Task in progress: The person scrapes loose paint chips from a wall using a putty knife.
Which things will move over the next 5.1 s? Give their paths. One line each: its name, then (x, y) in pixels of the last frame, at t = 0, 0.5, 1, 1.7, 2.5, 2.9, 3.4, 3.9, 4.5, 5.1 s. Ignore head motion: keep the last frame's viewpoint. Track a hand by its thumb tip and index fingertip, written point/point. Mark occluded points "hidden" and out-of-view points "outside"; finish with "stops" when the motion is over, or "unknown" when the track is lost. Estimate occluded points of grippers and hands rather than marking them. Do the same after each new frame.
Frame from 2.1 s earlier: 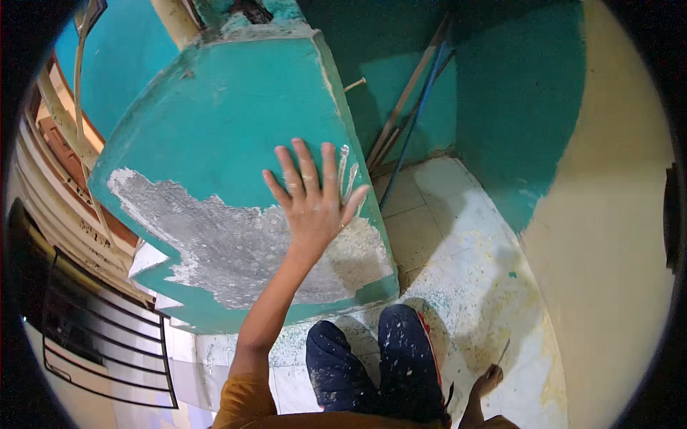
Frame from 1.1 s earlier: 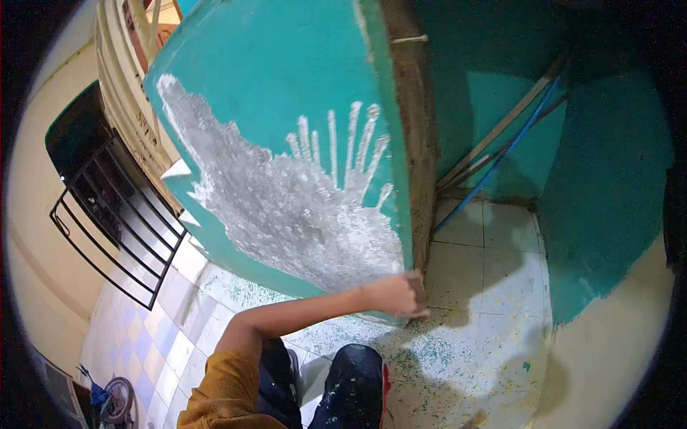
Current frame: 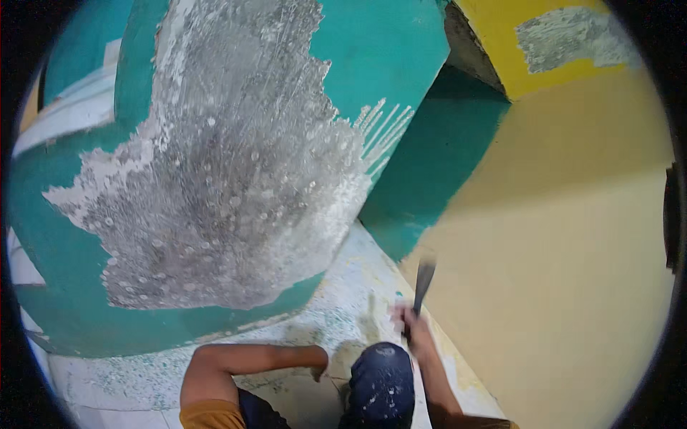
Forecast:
metal putty knife with black handle: (420, 297) (427, 81) (360, 199) (381, 164) (387, 185) (382, 182) (372, 174) (371, 175) (343, 221) (380, 185)
left hand: (324, 379)/(320, 369) (333, 375)/(322, 364) (313, 377)/(297, 367) (312, 377)/(298, 368) (317, 361)/(307, 356) (307, 374)/(297, 370) (310, 374)/(300, 365) (303, 374)/(292, 366) (313, 361)/(303, 357) (404, 258)/(386, 235)
right hand: (405, 307)/(395, 310) (431, 108)/(429, 93) (361, 221)/(367, 199) (379, 199)/(383, 180) (393, 215)/(394, 194) (380, 210)/(384, 187) (374, 202)/(380, 179) (377, 199)/(384, 176) (343, 251)/(356, 223) (361, 238)/(351, 233)

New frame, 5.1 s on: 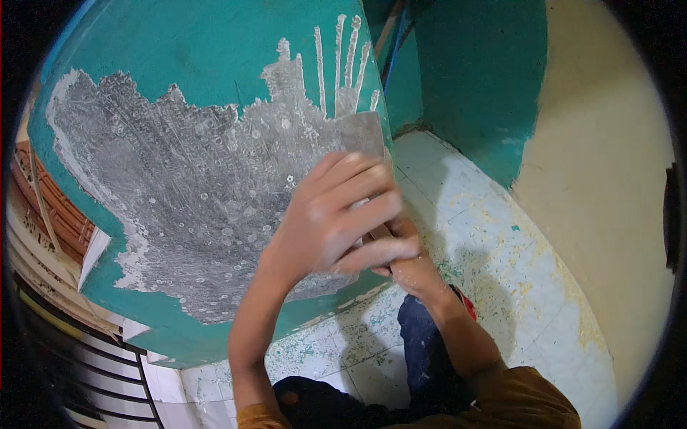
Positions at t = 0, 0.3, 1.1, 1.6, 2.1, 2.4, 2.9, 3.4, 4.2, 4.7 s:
metal putty knife with black handle: (366, 145) (372, 209) (378, 159) (406, 169) (378, 168) (404, 65) (397, 216) (391, 216) (434, 124) (407, 228)
left hand: (415, 246)/(382, 218) (410, 187)/(370, 180) (411, 119)/(382, 112) (434, 140)/(406, 130) (415, 131)/(380, 131) (439, 43)/(410, 40) (425, 186)/(396, 187) (416, 191)/(393, 189) (463, 101)/(435, 98) (430, 207)/(411, 203)
right hand: (375, 219)/(366, 213) (370, 216)/(362, 231) (392, 151)/(381, 189) (420, 163)/(404, 194) (394, 164)/(384, 203) (424, 64)/(412, 98) (409, 210)/(398, 240) (400, 214)/(392, 242) (448, 120)/(430, 150) (414, 226)/(407, 253)

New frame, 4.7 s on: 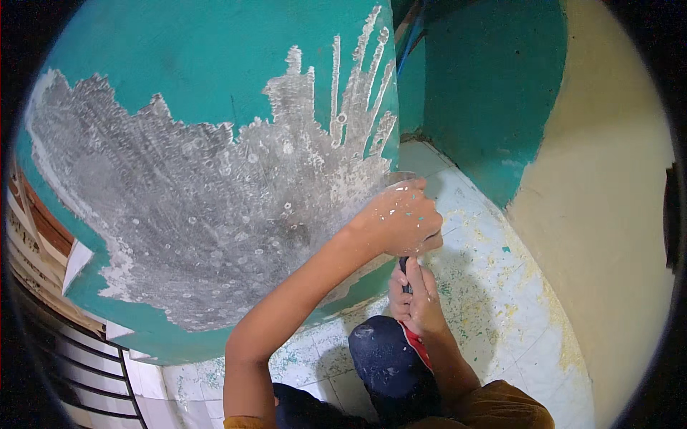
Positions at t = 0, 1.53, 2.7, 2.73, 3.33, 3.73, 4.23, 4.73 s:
metal putty knife with black handle: (405, 257) (375, 215) (385, 178) (383, 183) (393, 137) (488, 271) hidden hidden
left hand: (431, 237)/(411, 231) (374, 211)/(406, 225) (394, 161)/(421, 197) (394, 173)/(420, 205) (401, 130)/(422, 168) (452, 225)/(438, 197) (358, 163)/(334, 109) (378, 139)/(368, 88)
right hand: (413, 256)/(403, 283) (400, 262)/(394, 277) (413, 233)/(406, 256) (413, 240)/(405, 262) (405, 201)/(396, 224) (467, 274)/(465, 283) (510, 356)/(516, 350) (502, 355)/(514, 348)

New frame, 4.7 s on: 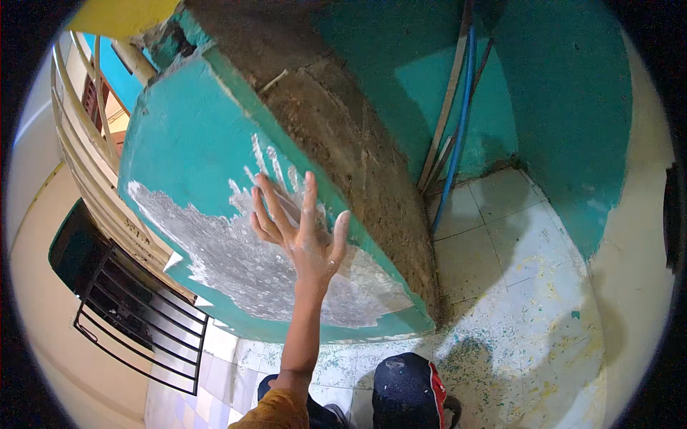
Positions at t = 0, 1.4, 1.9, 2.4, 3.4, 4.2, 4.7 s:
metal putty knife with black handle: hidden hidden hidden (436, 294) (338, 249) (352, 250) (333, 172)
left hand: (345, 212)/(312, 177) (266, 172)/(250, 141) (255, 234)/(237, 206) (268, 235)/(237, 211) (398, 362)/(394, 354) (337, 231)/(380, 253) (314, 158)/(363, 189)
right hand: outside (510, 428)/(515, 424) (537, 397)/(538, 392) (421, 321)/(426, 305) (342, 292)/(333, 263) (355, 303)/(346, 322) (347, 245)/(338, 267)

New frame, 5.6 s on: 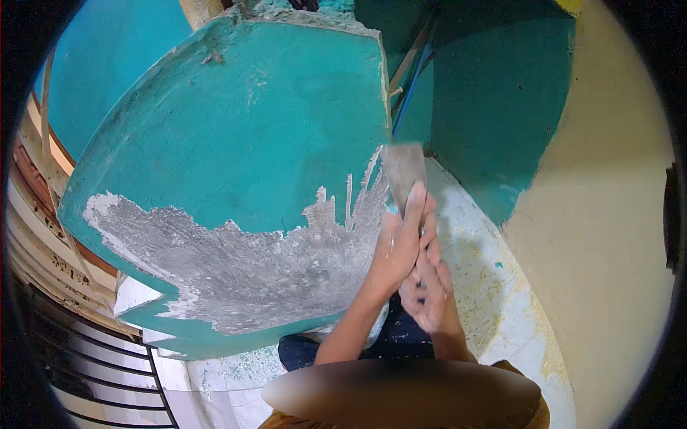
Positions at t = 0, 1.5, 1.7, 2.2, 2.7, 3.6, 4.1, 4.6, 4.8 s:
metal putty knife with black handle: (409, 193) (391, 236) (393, 219) (420, 214) (414, 132) (407, 203) (406, 251) (402, 258) (410, 228)
left hand: (419, 186)/(429, 219) (400, 225)/(404, 253) (403, 205)/(408, 236) (431, 201)/(434, 234) (431, 128)/(440, 166) (422, 195)/(426, 228) (415, 242)/(420, 267) (411, 252)/(415, 274) (422, 224)/(422, 245)
right hand: (422, 251)/(417, 277) (397, 286)/(393, 310) (398, 270)/(394, 295) (429, 264)/(422, 286) (436, 196)/(429, 231) (428, 257)/(419, 284) (416, 292)/(412, 310) (406, 297)/(403, 315) (415, 272)/(410, 293)

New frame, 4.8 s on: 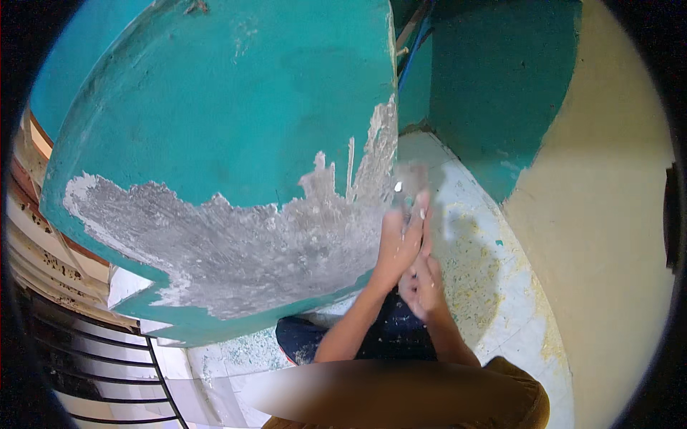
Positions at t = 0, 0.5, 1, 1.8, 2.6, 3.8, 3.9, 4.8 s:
metal putty knife with black handle: (412, 202) (412, 233) (400, 211) (411, 213) (389, 226) (384, 221) (381, 228) (400, 167)
left hand: (425, 197)/(425, 220) (422, 228)/(427, 253) (416, 198)/(418, 220) (425, 207)/(430, 233) (401, 212)/(405, 241) (399, 207)/(403, 233) (394, 216)/(398, 241) (414, 153)/(418, 189)
right hand: (417, 249)/(412, 272) (422, 275)/(420, 292) (417, 253)/(411, 276) (422, 262)/(422, 284) (402, 269)/(402, 291) (403, 266)/(401, 294) (398, 271)/(395, 298) (416, 227)/(409, 256)

